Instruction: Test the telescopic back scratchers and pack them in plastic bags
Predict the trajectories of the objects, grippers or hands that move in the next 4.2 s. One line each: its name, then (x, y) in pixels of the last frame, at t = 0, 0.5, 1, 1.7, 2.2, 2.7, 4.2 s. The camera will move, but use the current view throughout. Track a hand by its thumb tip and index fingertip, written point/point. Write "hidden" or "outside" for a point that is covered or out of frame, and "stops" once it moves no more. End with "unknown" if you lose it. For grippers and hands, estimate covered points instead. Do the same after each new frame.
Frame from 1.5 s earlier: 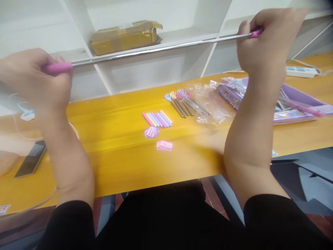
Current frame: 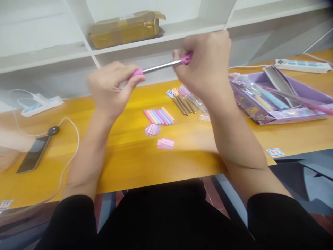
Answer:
pink telescopic back scratcher: (155, 68) (149, 73) (147, 75) (147, 76) (143, 91) (141, 99) (162, 59)
left hand: (148, 75)/(141, 77) (148, 76)/(139, 81) (148, 78)/(139, 81) (139, 79)/(137, 82) (142, 97)/(140, 99) (141, 98)/(141, 103) (88, 87)/(76, 92)
right hand: (174, 59)/(185, 65) (161, 71)/(169, 76) (165, 73)/(167, 78) (163, 74)/(164, 82) (155, 86)/(156, 92) (149, 93)/(154, 100) (253, 21)/(256, 34)

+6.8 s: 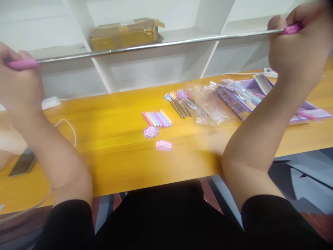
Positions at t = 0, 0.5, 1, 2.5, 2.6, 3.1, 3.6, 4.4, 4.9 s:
pink telescopic back scratcher: hidden (154, 48) (152, 56) (136, 85) stops

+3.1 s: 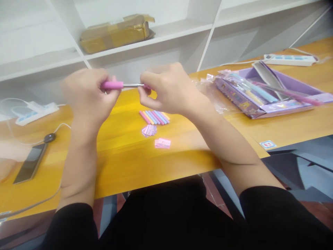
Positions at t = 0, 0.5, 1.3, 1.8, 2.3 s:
pink telescopic back scratcher: (127, 85) (127, 85) (127, 85) (127, 85) (132, 80)
left hand: (112, 83)/(100, 94) (112, 84)/(100, 94) (112, 83)/(100, 92) (114, 85)/(99, 93) (127, 87)/(112, 91)
right hand: (141, 89)/(147, 93) (141, 89)/(148, 93) (145, 88)/(147, 94) (144, 88)/(147, 94) (145, 75)/(156, 89)

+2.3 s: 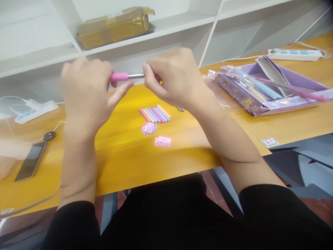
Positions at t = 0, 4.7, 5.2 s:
pink telescopic back scratcher: (131, 76) hidden (148, 50)

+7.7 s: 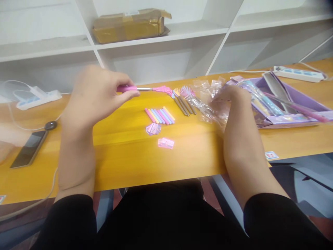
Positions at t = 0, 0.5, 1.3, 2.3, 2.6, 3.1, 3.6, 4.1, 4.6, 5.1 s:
pink telescopic back scratcher: (140, 89) (141, 78) (169, 78) (179, 83) (177, 90) (176, 88) (173, 87) (172, 83) (164, 83) (164, 84)
clear plastic bag: (226, 75) (233, 60) (138, 40) (101, 41) (85, 38) (69, 29) (79, 29) (92, 27) (98, 31) (110, 23)
left hand: (138, 90)/(133, 93) (134, 86)/(145, 81) (173, 87)/(168, 98) (130, 41)/(123, 68) (113, 21)/(118, 60) (141, 45)/(130, 66) (150, 50)/(135, 65) (150, 54)/(143, 68) (177, 74)/(161, 93) (157, 60)/(146, 77)

